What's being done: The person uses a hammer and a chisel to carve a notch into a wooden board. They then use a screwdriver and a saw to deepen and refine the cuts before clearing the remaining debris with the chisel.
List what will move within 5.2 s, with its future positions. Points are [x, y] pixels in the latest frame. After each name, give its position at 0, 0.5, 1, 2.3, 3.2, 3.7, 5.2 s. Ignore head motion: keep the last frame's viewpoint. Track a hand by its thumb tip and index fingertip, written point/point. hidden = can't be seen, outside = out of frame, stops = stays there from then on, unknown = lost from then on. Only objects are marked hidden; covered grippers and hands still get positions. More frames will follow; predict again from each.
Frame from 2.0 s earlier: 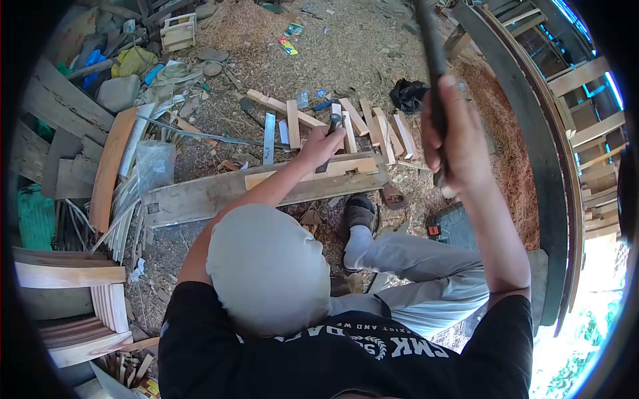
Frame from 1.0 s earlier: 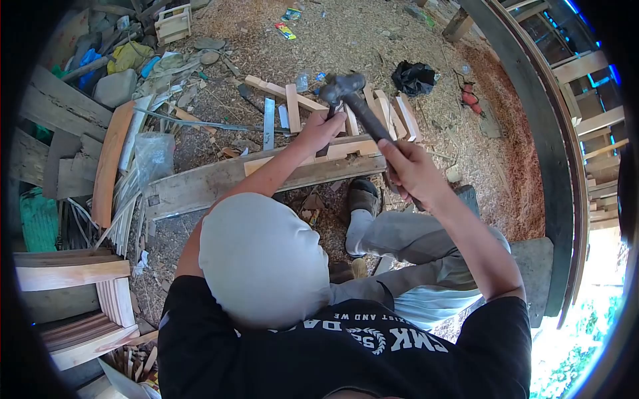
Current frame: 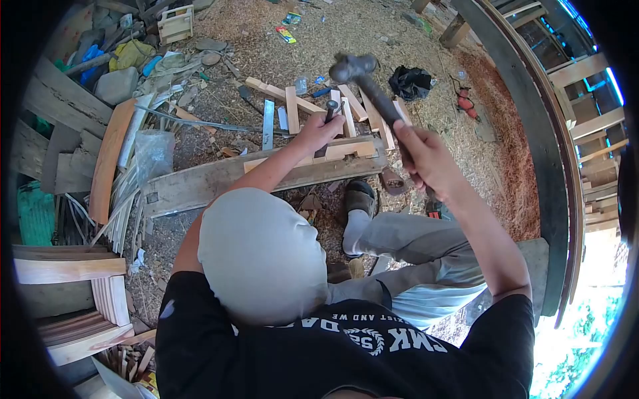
ball-peen hammer: [381, 104] [365, 128] outside [482, 38] [366, 136] [433, 99] [356, 184]
dark steel chisel: [327, 124] [326, 126] [328, 124] [330, 127] [326, 132] [330, 129] [372, 146]
left hand: [342, 119]/[334, 133] [341, 116]/[331, 133] [340, 116]/[329, 131] [345, 121]/[333, 138] [344, 122]/[334, 137] [340, 138]/[332, 142] [317, 154]/[312, 142]
right hand: [396, 124]/[399, 155] [375, 141]/[381, 166] [521, 18]/[484, 42] [482, 63]/[460, 105] [378, 158]/[384, 182] [438, 123]/[428, 154] [378, 136]/[370, 143]

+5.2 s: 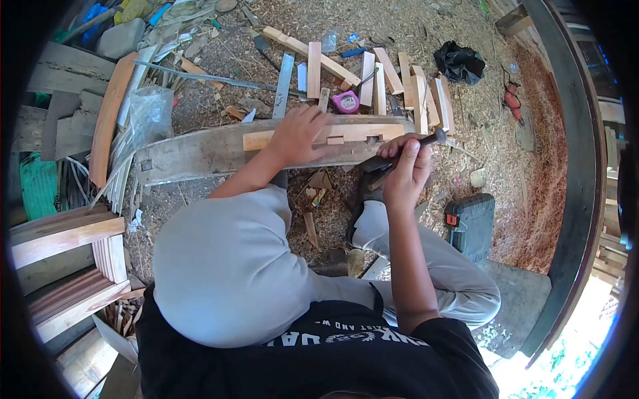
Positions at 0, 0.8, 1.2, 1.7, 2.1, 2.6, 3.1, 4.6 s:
dark steel chisel: [403, 152] [396, 149] [394, 152] [405, 144] [384, 117] [366, 110] [362, 111] [355, 128]
left hand: [332, 137]/[328, 120] [331, 134]/[331, 117] [332, 133]/[333, 117] [326, 145]/[328, 119] [329, 150]/[330, 126] [328, 150]/[328, 126] [327, 149]/[328, 127] [350, 141]/[351, 131]
right hand: [414, 141]/[401, 145] [412, 134]/[396, 141] [411, 137]/[396, 144] [410, 124]/[403, 122] [400, 110]/[385, 100] [377, 101]/[368, 95] [374, 104]/[363, 99] [355, 134]/[356, 127]

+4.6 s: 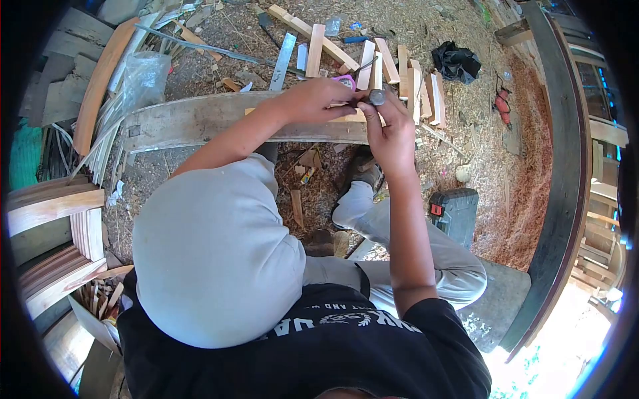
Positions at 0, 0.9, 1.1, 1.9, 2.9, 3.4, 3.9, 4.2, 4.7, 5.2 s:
ball-peen hammer: [367, 165] [396, 149] [401, 153] [478, 135] [381, 88] [381, 90] [530, 82] [560, 135] [595, 176] [518, 147]
dark steel chisel: [361, 101] [356, 101] [358, 92] [361, 82] [361, 79] [359, 83] [366, 87] stops
left hand: [354, 113]/[355, 105] [372, 116]/[378, 112] [380, 99]/[377, 104] [388, 69]/[365, 89] [386, 65]/[362, 84] [384, 69]/[361, 88] [385, 84]/[364, 100] [387, 86]/[369, 101] [392, 88]/[369, 104] [386, 83]/[364, 97]
right hand: [363, 104]/[365, 97] [379, 151]/[381, 147] [394, 147]/[390, 149] [465, 160]/[448, 176] [358, 110]/[371, 116] [359, 110]/[373, 115] [513, 87]/[486, 107] [540, 150]/[489, 183] [567, 183]/[509, 204] [504, 172]/[465, 204]

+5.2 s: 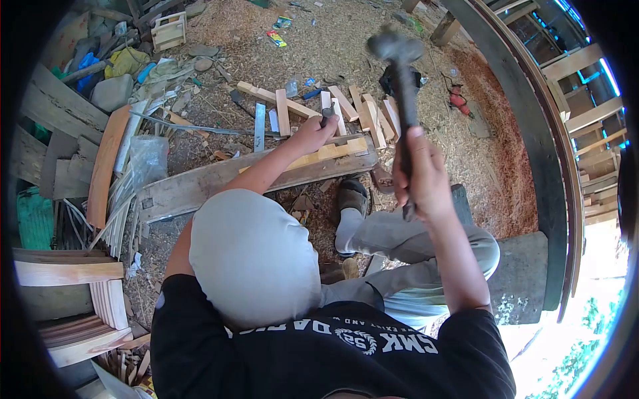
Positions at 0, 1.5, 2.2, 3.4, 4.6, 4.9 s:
ball-peen hammer: [406, 105] [389, 131] [356, 171] [356, 171] [440, 92] [341, 136]
left hand: [336, 117]/[325, 134] [327, 129]/[323, 138] [297, 137]/[289, 136] [296, 131]/[298, 124] [341, 118]/[326, 132] [339, 118]/[328, 133]
right hand: [413, 127]/[401, 164] [393, 148]/[387, 171] [364, 156]/[375, 144] [367, 143]/[370, 140] [444, 112]/[420, 124] [351, 152]/[361, 179]

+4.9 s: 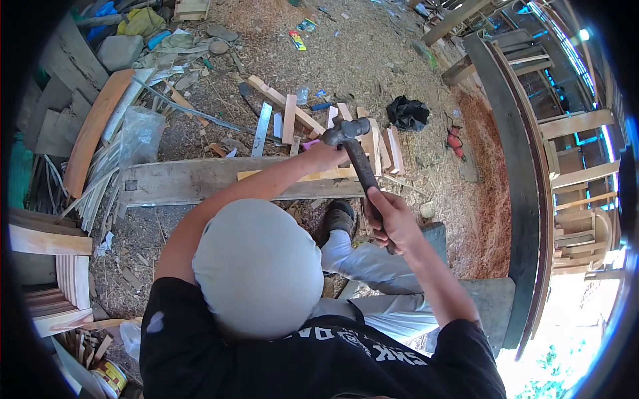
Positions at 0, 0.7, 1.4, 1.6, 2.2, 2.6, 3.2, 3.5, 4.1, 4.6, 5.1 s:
ball-peen hammer: [363, 170] [392, 161] [406, 153] [379, 168] [368, 177] [370, 178] [381, 217] [377, 206] [373, 191] stops
dark steel chisel: [334, 150] [339, 141] [338, 149] [337, 148] [331, 157] [337, 156] [321, 151] [327, 148] [346, 152] [345, 154] [334, 147]
notched light wooden board: [304, 175] [304, 175] [304, 175] [304, 175] [304, 175] [304, 175] [304, 175] [304, 175] [304, 175] [300, 180] [295, 191]
left hand: [356, 145]/[340, 156] [355, 141]/[339, 154] [354, 147]/[339, 159] [356, 151]/[339, 163] [353, 151]/[345, 156] [360, 162]/[350, 163] [336, 141]/[338, 152] [343, 142]/[349, 139] [339, 161]/[336, 116] [291, 186]/[295, 167] [286, 197]/[291, 182]
right hand: [371, 188]/[373, 214] [398, 176]/[389, 212] [410, 173]/[394, 206] [394, 181]/[383, 209] [371, 197]/[370, 222] [380, 189]/[377, 218] [376, 215]/[372, 224] [375, 209]/[380, 210] [336, 153]/[337, 148] [330, 156]/[333, 159] [321, 150]/[328, 155]

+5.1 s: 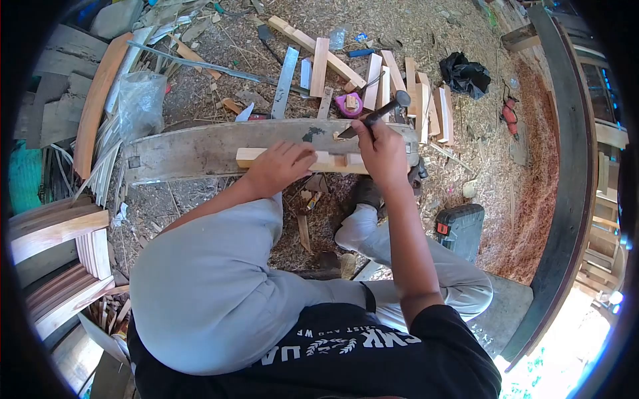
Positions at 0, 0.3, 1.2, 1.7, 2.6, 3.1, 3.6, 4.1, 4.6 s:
dark steel chisel: [372, 118] [372, 99] [382, 169] [390, 153] [376, 143] [376, 137] [380, 155] [359, 160] [349, 143]
notched light wooden board: [321, 162] [318, 158] [307, 165] [307, 154] [304, 145] [307, 143] [309, 147] stops
left hand: [306, 176]/[313, 158] [304, 170]/[309, 157] [301, 178]/[305, 167] [305, 167]/[307, 145] [306, 156]/[306, 143] [307, 154]/[303, 138] [313, 147]/[305, 140] [312, 162]/[306, 141] [310, 161]/[303, 139]
right hand: [354, 124]/[364, 129] [356, 105]/[362, 108] [364, 158]/[366, 152] [364, 153]/[367, 149] [350, 148]/[354, 141] [353, 136]/[363, 139] [360, 154]/[369, 148] [338, 159]/[344, 149] [330, 149]/[335, 140]

